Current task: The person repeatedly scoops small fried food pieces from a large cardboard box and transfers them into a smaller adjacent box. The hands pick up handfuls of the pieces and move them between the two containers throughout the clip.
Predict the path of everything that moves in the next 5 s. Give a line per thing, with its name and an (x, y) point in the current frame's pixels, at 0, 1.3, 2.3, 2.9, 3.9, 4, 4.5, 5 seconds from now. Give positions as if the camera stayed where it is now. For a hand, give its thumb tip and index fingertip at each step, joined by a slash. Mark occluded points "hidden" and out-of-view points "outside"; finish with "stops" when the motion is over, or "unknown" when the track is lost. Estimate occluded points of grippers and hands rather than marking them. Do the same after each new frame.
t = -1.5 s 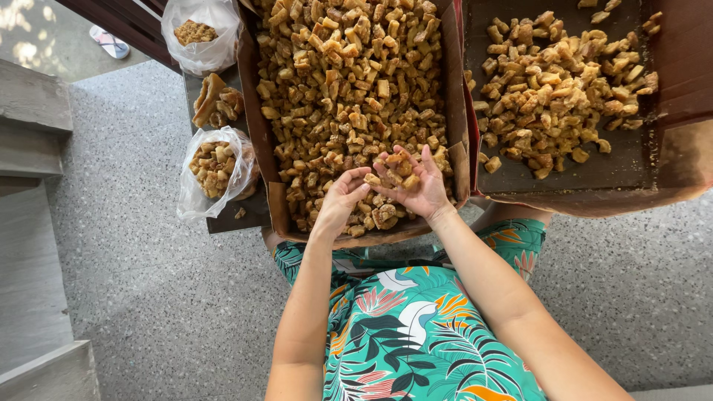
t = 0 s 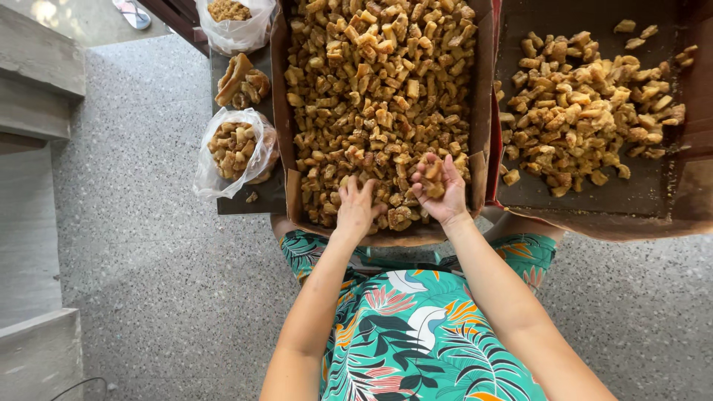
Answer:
handful of golden fried pieces: (432, 178) (417, 195) (424, 183) (439, 171) (408, 193) (408, 194) (407, 187) (420, 194)
golden fried piece: hidden hidden hidden hidden (399, 168) (399, 169) (377, 171) (410, 170)
left hand: (381, 206)/(374, 179) (406, 177)/(394, 169) (407, 190)/(411, 154) (402, 202)/(405, 184) (402, 171)/(395, 167) (399, 168)/(394, 171) (384, 168)/(383, 163) (413, 178)/(410, 163)
right hand: (451, 156)/(430, 155) (413, 174)/(404, 169) (439, 158)/(419, 150) (456, 148)/(439, 140) (407, 175)/(398, 172) (406, 176)/(396, 174) (414, 174)/(398, 165) (441, 157)/(402, 161)

